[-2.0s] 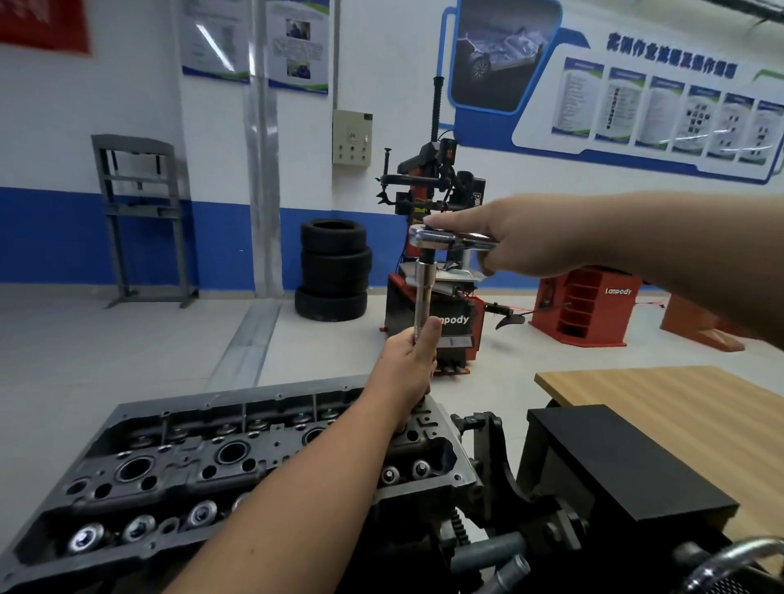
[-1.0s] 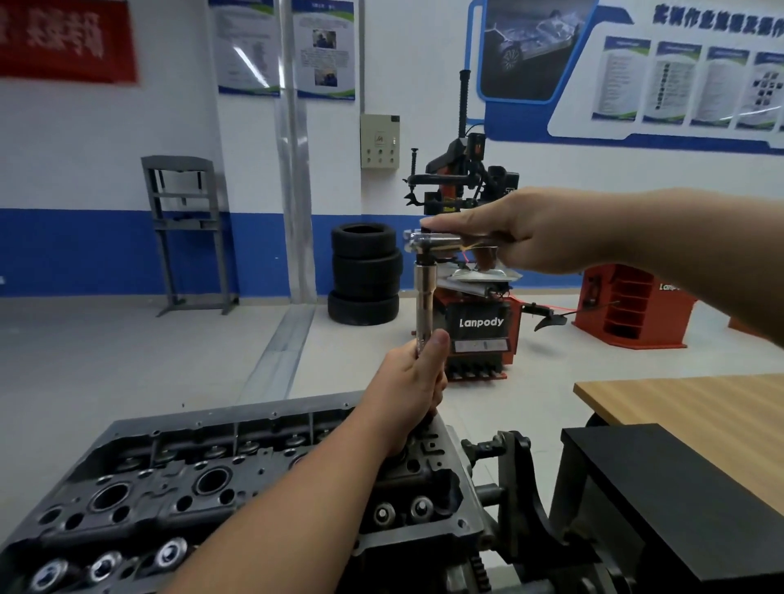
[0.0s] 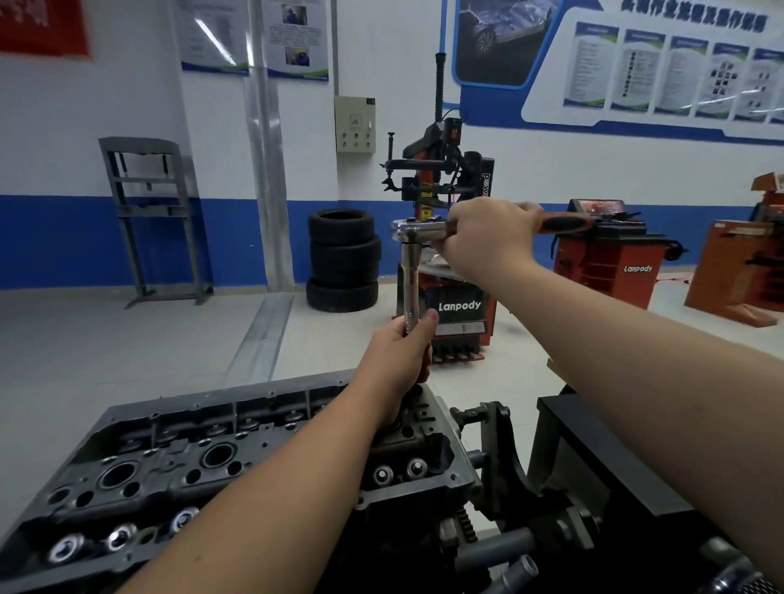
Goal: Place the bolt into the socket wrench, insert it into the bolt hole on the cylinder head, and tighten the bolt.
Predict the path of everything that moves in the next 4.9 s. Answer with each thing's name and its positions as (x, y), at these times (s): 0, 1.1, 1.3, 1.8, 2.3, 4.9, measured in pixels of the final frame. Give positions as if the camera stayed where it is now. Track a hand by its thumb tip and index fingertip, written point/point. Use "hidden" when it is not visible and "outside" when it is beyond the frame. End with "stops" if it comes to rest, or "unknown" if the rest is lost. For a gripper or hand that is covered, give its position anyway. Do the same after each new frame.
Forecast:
ratchet wrench with red handle: (496, 227) (304, 285) (376, 279) (432, 299) (527, 237) hidden
right hand: (446, 228)/(458, 245) (308, 271)/(362, 276) (348, 246)/(402, 271) (380, 274)/(362, 270) (423, 240)/(414, 270) unknown

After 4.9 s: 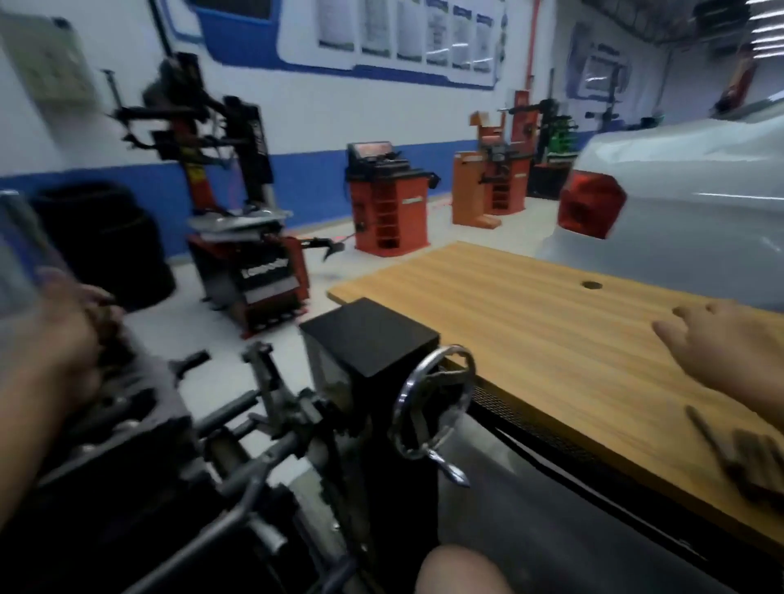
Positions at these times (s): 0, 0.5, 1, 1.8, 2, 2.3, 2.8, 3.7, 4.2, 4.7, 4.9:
chrome socket extension bar with bit: hidden (64, 278) (79, 277) (83, 278) (72, 277) (81, 275) (78, 271) (79, 268) (77, 269) stops

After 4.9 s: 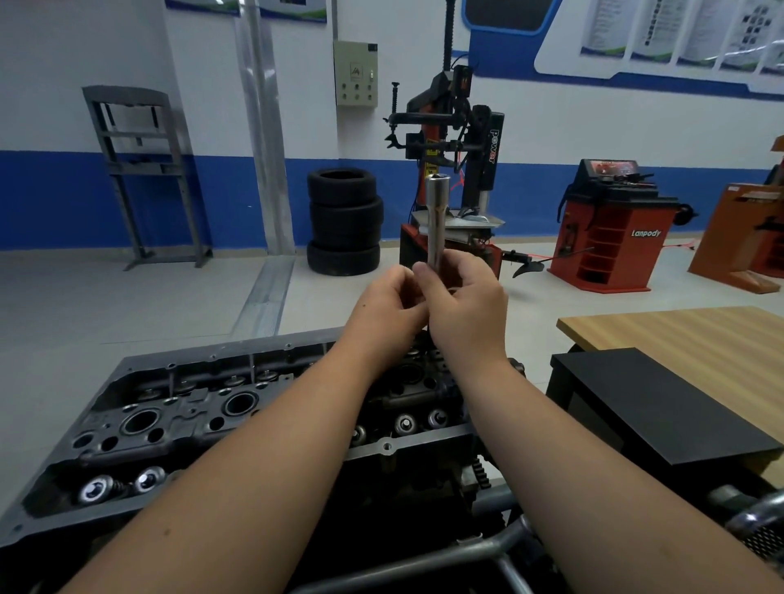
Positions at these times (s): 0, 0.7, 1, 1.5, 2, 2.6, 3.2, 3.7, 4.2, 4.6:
left hand: (438, 291)/(432, 284) (440, 279)/(455, 288) (442, 290)/(435, 285) (443, 285)/(445, 286) (443, 276)/(453, 284) (441, 284)/(444, 285) (442, 283)/(441, 285) (447, 277)/(457, 286) stops
right hand: (422, 262)/(426, 254) (440, 257)/(449, 233) (426, 260)/(426, 245) (428, 260)/(431, 235) (439, 257)/(451, 226) (421, 258)/(430, 242) (434, 262)/(437, 240) (434, 260)/(448, 230) stops

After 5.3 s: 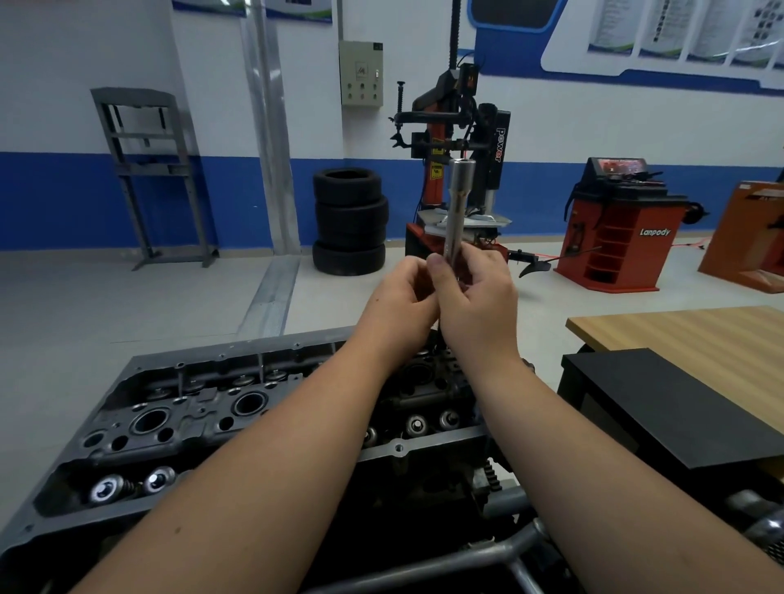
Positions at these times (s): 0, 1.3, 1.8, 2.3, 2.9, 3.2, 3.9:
left hand: (451, 279)/(452, 273) (455, 272)/(464, 274) (448, 276)/(446, 273) (453, 280)/(448, 273) (456, 266)/(471, 268) (455, 281)/(450, 268) (456, 261)/(457, 258)
right hand: (436, 255)/(435, 250) (436, 251)/(455, 233) (434, 254)/(447, 237) (440, 252)/(448, 238) (452, 250)/(458, 226) (445, 252)/(455, 230) (465, 246)/(452, 243)

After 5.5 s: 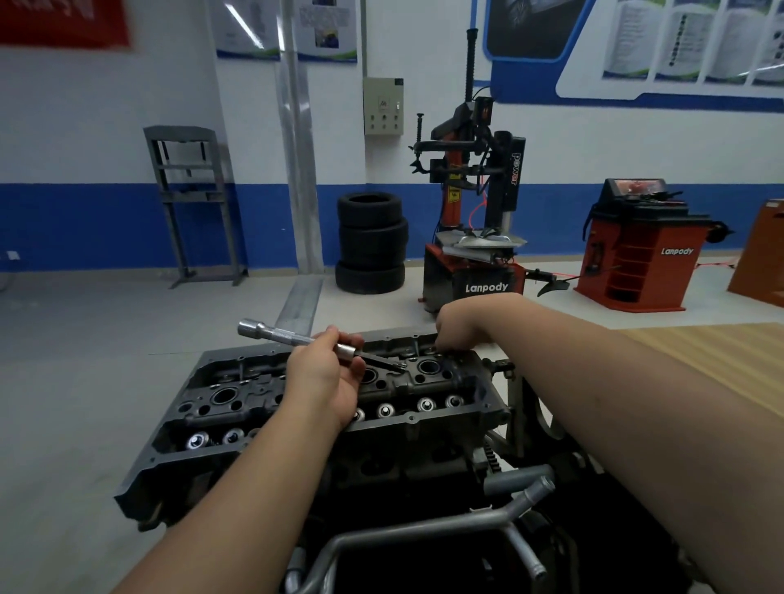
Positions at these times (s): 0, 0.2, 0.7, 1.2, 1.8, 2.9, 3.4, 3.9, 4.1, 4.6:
ratchet wrench with red handle: hidden hidden hidden hidden hidden hidden hidden outside (739, 449) (488, 307)
chrome socket extension bar with bit: (318, 344) (320, 342) (324, 342) hidden hidden hidden hidden (333, 347) (324, 335) (339, 288)
long dark cylinder head bolt: hidden hidden (453, 324) hidden hidden outside outside hidden hidden hidden
right hand: (439, 345)/(454, 349) (440, 332)/(456, 342) (438, 303)/(453, 307) unknown

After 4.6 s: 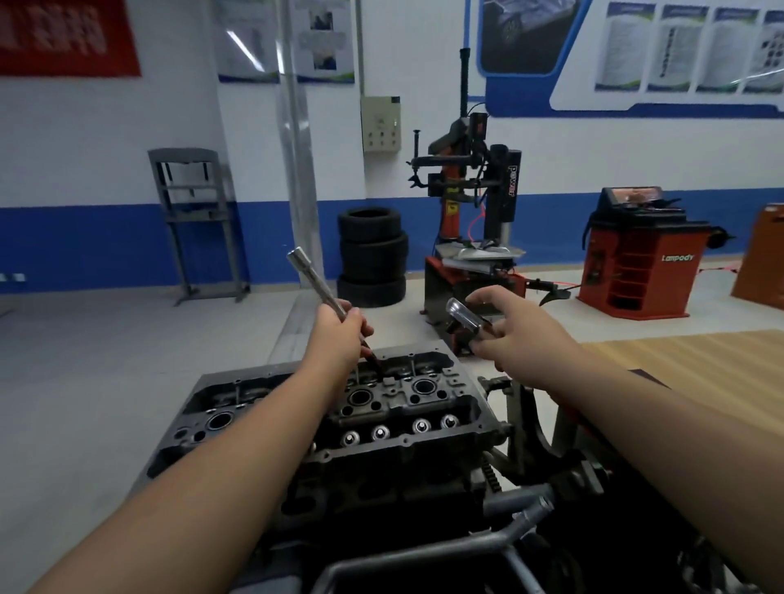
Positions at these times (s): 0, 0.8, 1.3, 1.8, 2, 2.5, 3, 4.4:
ratchet wrench with red handle: (480, 326) (477, 328) (462, 306) (458, 283) (454, 266) (407, 226) (402, 223) (392, 239)
chrome socket extension bar with bit: (334, 309) (360, 306) (386, 309) stops
left hand: (351, 309)/(353, 305) (376, 312)/(378, 311) (402, 327)/(400, 324) (404, 330)/(393, 323) (407, 298)/(405, 327) (407, 298)/(400, 331) (405, 297)/(400, 328) (402, 298)/(401, 322)
right hand: (475, 344)/(462, 305) (471, 337)/(450, 306) (461, 318)/(436, 283) (454, 294)/(431, 256) (451, 276)/(428, 235) (428, 228)/(377, 207) (417, 224)/(367, 204) (412, 239)/(369, 225)

